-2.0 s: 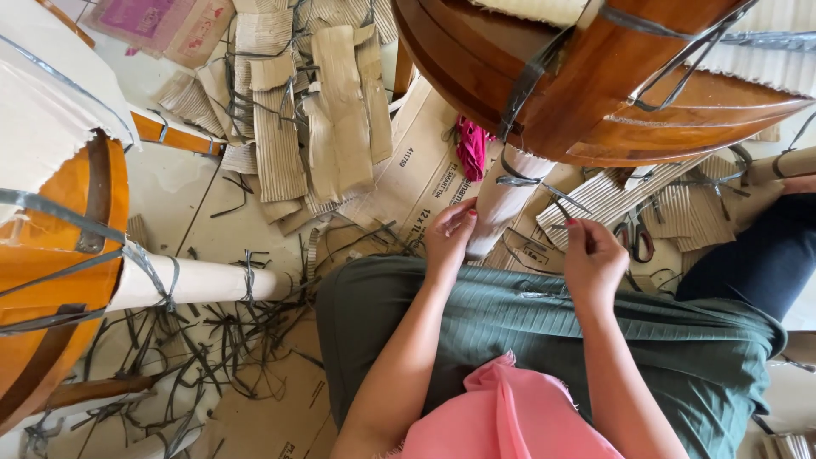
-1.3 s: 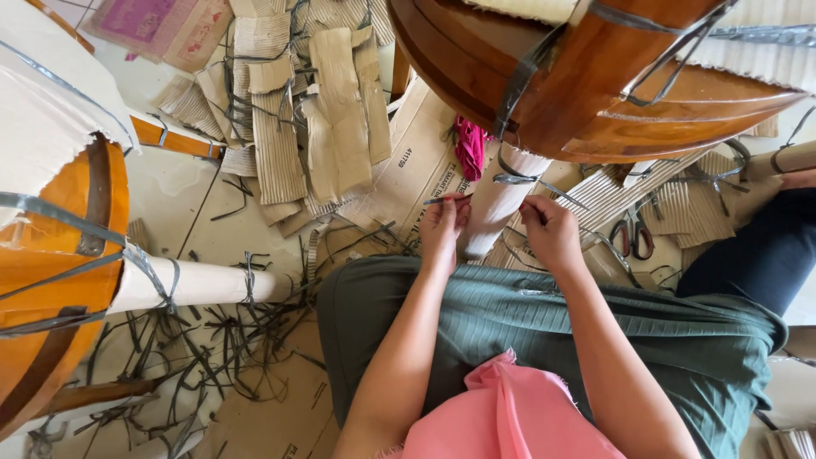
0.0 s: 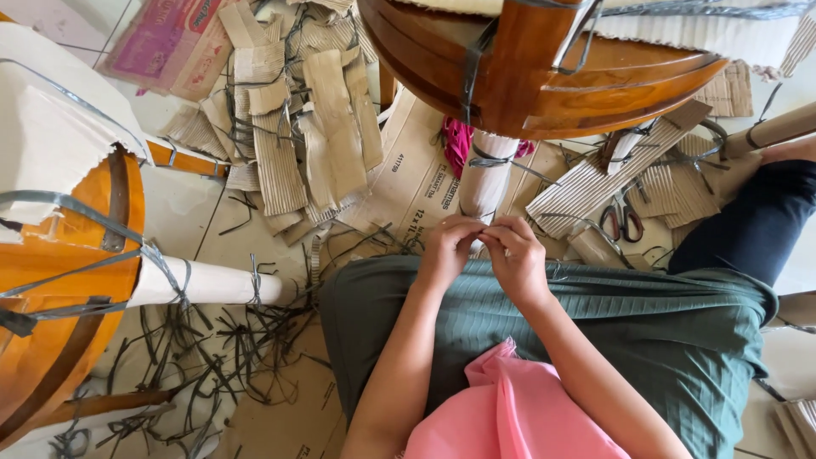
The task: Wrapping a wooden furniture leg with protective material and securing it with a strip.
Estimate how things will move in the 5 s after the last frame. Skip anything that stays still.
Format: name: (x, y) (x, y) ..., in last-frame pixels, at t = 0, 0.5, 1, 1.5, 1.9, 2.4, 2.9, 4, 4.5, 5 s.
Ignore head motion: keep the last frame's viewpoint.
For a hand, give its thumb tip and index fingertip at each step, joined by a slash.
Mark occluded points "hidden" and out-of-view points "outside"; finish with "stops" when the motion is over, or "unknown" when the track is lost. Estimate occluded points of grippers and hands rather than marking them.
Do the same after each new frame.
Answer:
dark grey plastic tie strip: (486, 226) (477, 221) (478, 222) (476, 226) (469, 227) (468, 216) (471, 211) stops
left hand: (481, 227)/(488, 229) (478, 221)/(477, 227) (468, 216)/(463, 212) (468, 229)/(475, 244) (462, 224)/(468, 241) (442, 212)/(455, 230) (442, 210)/(456, 229) (471, 212)/(478, 214) (468, 206)/(471, 207) (462, 208)/(461, 199)
right hand: (481, 232)/(485, 234) (486, 228)/(485, 228) (493, 236)/(484, 236) (491, 225)/(488, 223) (471, 235)/(469, 240) (509, 228)/(490, 228) (507, 221)/(493, 222) (476, 217)/(470, 214) stops

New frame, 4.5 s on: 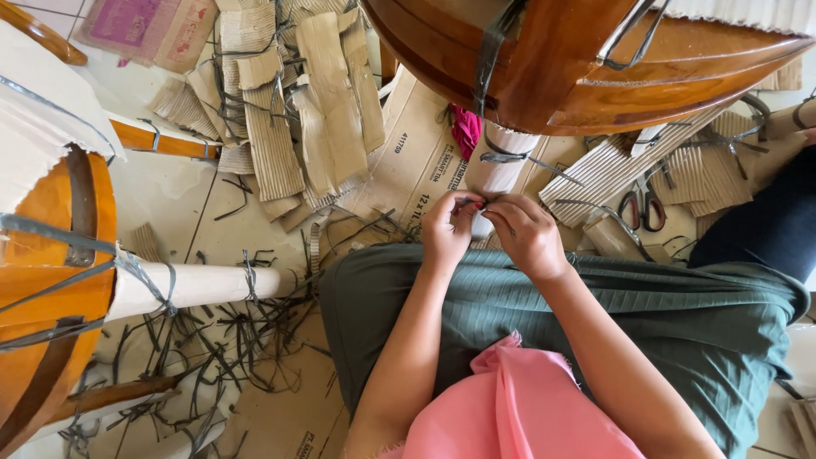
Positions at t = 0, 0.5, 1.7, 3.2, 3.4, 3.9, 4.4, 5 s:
dark grey plastic tie strip: hidden hidden hidden (511, 281) (512, 272) (504, 245) (578, 225) (523, 204)
left hand: (479, 196)/(483, 198) (472, 199)/(471, 190) (475, 217)/(447, 195) (503, 280)/(511, 278) (506, 273)/(516, 266) (473, 231)/(477, 240) (454, 230)/(450, 226) (433, 207)/(428, 190)
right hand: (486, 207)/(485, 206) (490, 205)/(481, 204) (482, 214)/(485, 210) (515, 294)/(516, 290) (522, 275)/(520, 273) (538, 251)/(532, 252) (594, 236)/(593, 231) (521, 221)/(531, 203)

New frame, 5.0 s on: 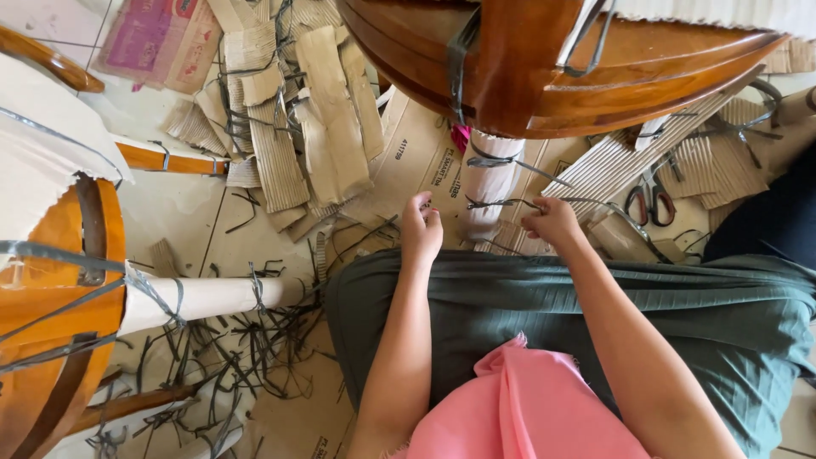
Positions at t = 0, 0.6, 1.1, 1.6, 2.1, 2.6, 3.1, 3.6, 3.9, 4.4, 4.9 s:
dark grey plastic tie strip: (528, 203) (522, 200) (509, 207) (505, 224) (499, 241) (490, 255) (468, 243) (474, 244) (470, 241) (471, 245) (472, 250)
left hand: (435, 211)/(429, 194) (436, 213)/(431, 195) (442, 227)/(454, 193) (450, 227)/(441, 229) (486, 255)/(485, 255) (489, 255)/(497, 256) (474, 251)/(477, 240) (474, 242)/(465, 238) (470, 236)/(458, 231) (462, 246)/(445, 239) (451, 240)/(454, 242)
right hand: (525, 221)/(536, 202) (530, 211)/(530, 203) (520, 202)/(513, 202) (515, 229)/(511, 223) (509, 252)/(508, 248) (489, 263)/(486, 260) (476, 252)/(477, 251) (470, 258)/(471, 257) (474, 254)/(473, 256) (480, 257)/(478, 259) (492, 258)/(488, 255)

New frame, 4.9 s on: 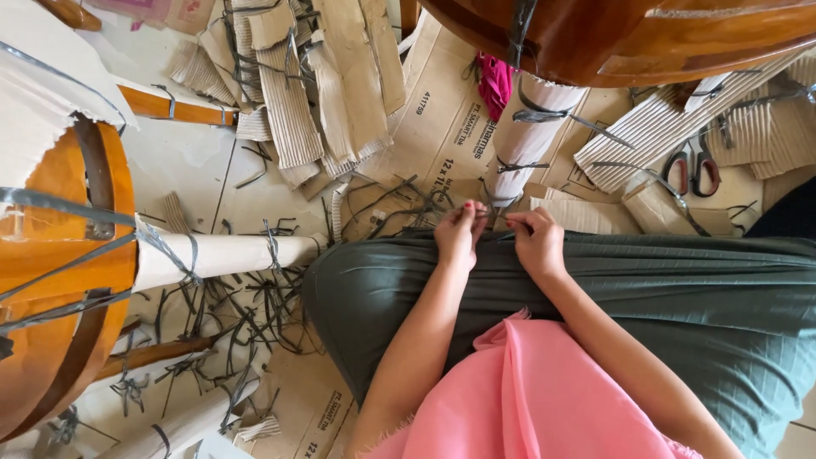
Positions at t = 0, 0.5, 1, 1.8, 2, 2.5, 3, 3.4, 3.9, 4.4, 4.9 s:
dark grey plastic tie strip: (492, 212) (491, 205) (494, 217) (492, 207) (494, 209) (489, 204) (496, 192) (501, 190) stops
left hand: (470, 201)/(473, 203) (470, 186)/(469, 182) (468, 187)/(467, 179) (478, 180)/(474, 177) (485, 219)/(487, 212) (464, 188)/(471, 194) (452, 173)/(456, 176) (475, 181)/(471, 199) (486, 194)/(488, 187) (489, 187)/(484, 184) (494, 192)/(490, 190)
right hand: (513, 221)/(509, 217) (495, 217)/(493, 222) (505, 226)/(515, 226) (508, 229)/(512, 233) (508, 224)/(513, 230) (498, 228)/(499, 234) (528, 215)/(523, 218) (517, 199)/(523, 204) (516, 205)/(525, 207) stops

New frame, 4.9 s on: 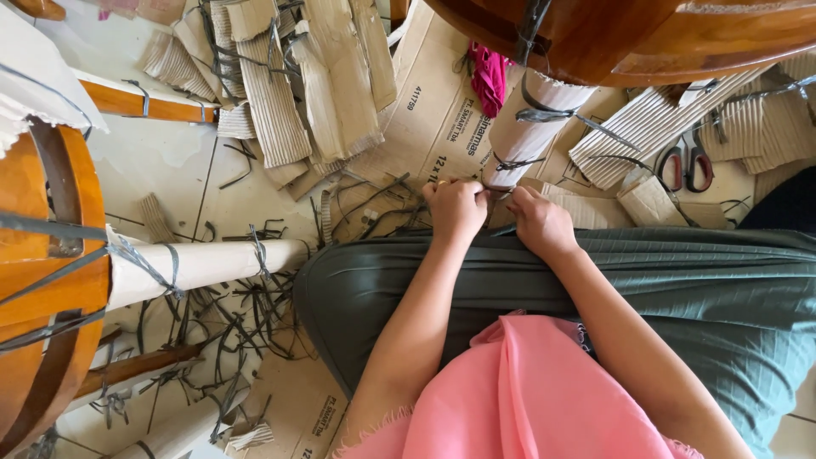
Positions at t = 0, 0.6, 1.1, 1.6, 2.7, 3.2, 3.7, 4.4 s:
dark grey plastic tie strip: (496, 189) (499, 194) (494, 198) (492, 207) (493, 197) (489, 192) stops
right hand: (508, 206)/(519, 208) (506, 213)/(515, 214) (502, 213)/(505, 222) (489, 217)/(489, 224) (504, 204)/(501, 201) (495, 199)/(491, 195) (498, 195)/(491, 191) (492, 199)/(490, 193)

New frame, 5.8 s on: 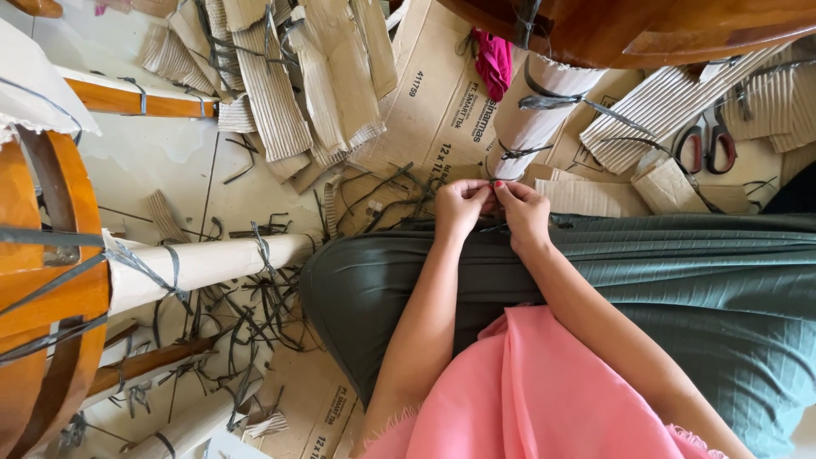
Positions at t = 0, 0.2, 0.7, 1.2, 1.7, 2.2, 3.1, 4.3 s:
left hand: (495, 192)/(494, 185) (491, 192)/(488, 187) (490, 194)/(489, 191) (491, 187)/(489, 188) (479, 185)/(480, 182) (486, 187)/(488, 186) (473, 166)/(472, 169) (452, 171)/(446, 175)
right hand: (499, 182)/(496, 182) (497, 187)/(497, 182) (490, 196)/(489, 208) (504, 200)/(505, 207) (504, 202)/(503, 209) (504, 198)/(502, 204) (518, 201)/(520, 206) (553, 203)/(547, 200)

